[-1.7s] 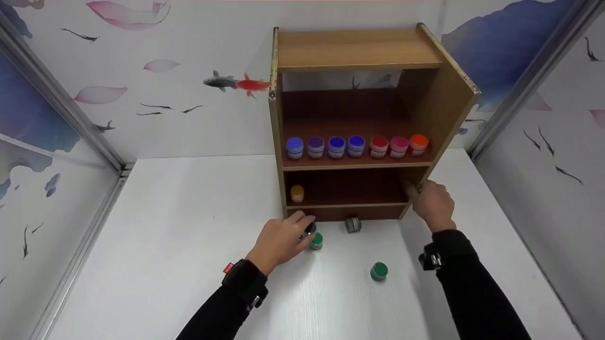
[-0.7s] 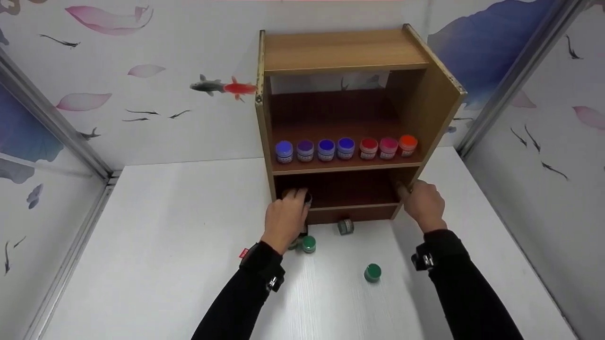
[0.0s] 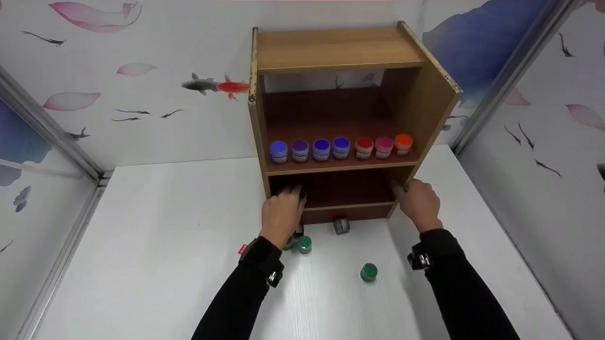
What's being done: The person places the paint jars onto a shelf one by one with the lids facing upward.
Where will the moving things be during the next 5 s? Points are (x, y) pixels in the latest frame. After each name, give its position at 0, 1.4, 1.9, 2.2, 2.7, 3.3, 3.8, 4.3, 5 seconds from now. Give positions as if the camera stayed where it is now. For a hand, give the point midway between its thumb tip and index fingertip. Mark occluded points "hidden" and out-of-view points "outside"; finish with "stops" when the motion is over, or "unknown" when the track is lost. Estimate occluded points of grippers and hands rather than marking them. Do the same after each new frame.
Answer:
left hand: (307, 194) (297, 212) (285, 227) (290, 228) (298, 225) (299, 231) stops

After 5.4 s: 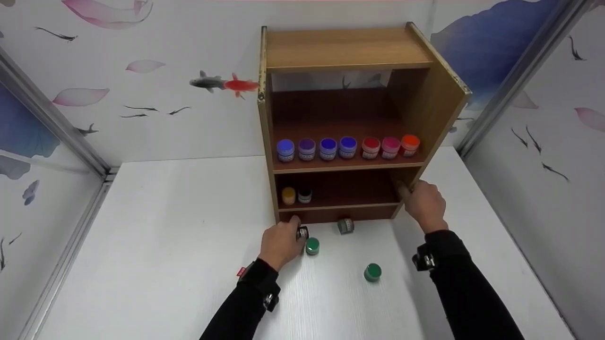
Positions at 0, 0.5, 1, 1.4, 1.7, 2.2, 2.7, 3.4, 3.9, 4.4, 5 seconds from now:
black-lidded paint jar: (302, 232) (304, 232) (308, 231) (309, 231) (310, 230) (313, 228) (323, 223) (326, 198) stops
left hand: (305, 232) (305, 232) (313, 229) (317, 229) (317, 228) (320, 225) (331, 220) (332, 197) (327, 195) (326, 198) (330, 191)

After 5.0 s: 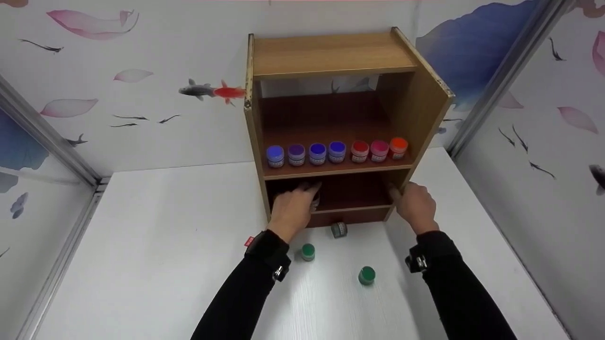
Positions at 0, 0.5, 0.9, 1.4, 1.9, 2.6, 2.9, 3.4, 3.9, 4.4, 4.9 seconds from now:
dark green paint jar: hidden (281, 247) (281, 247) (281, 247) (281, 247) (283, 248) (283, 247) (282, 248) (285, 247) (286, 245) (293, 239)
left hand: (321, 195) (307, 205) (296, 225) (284, 234) (287, 244) (288, 245) (286, 246) (284, 243) (292, 243) (294, 240) (304, 235)

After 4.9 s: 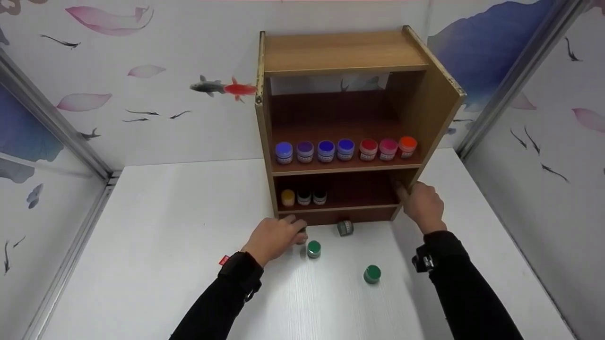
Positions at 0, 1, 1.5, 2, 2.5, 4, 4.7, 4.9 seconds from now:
dark green paint jar: (300, 236) (338, 200) (339, 190) hidden hidden (336, 194) stops
left hand: (310, 232) (347, 201) (349, 193) (347, 195) (351, 192) (321, 247) stops

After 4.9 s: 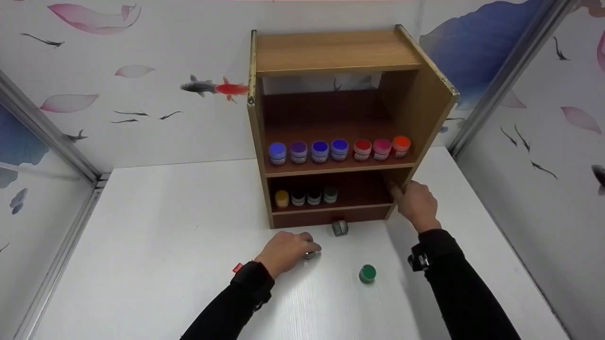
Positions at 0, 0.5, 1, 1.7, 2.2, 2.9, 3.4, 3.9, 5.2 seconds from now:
light green paint jar: (309, 252) (311, 251) (314, 250) (324, 246) (328, 239) (347, 221) (351, 200) (349, 195) hidden
left hand: (315, 250) (316, 248) (319, 247) (330, 243) (337, 236) (354, 219) (355, 199) (355, 194) (358, 194)

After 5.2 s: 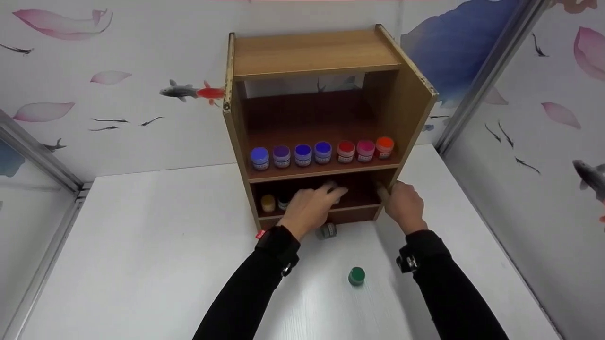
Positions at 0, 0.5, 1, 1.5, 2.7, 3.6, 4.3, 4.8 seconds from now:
left hand: (344, 196) (328, 218) (296, 230) (254, 209) (256, 190) stops
right hand: (385, 191) (386, 190) (385, 190) (392, 216) (330, 229) (338, 234) stops

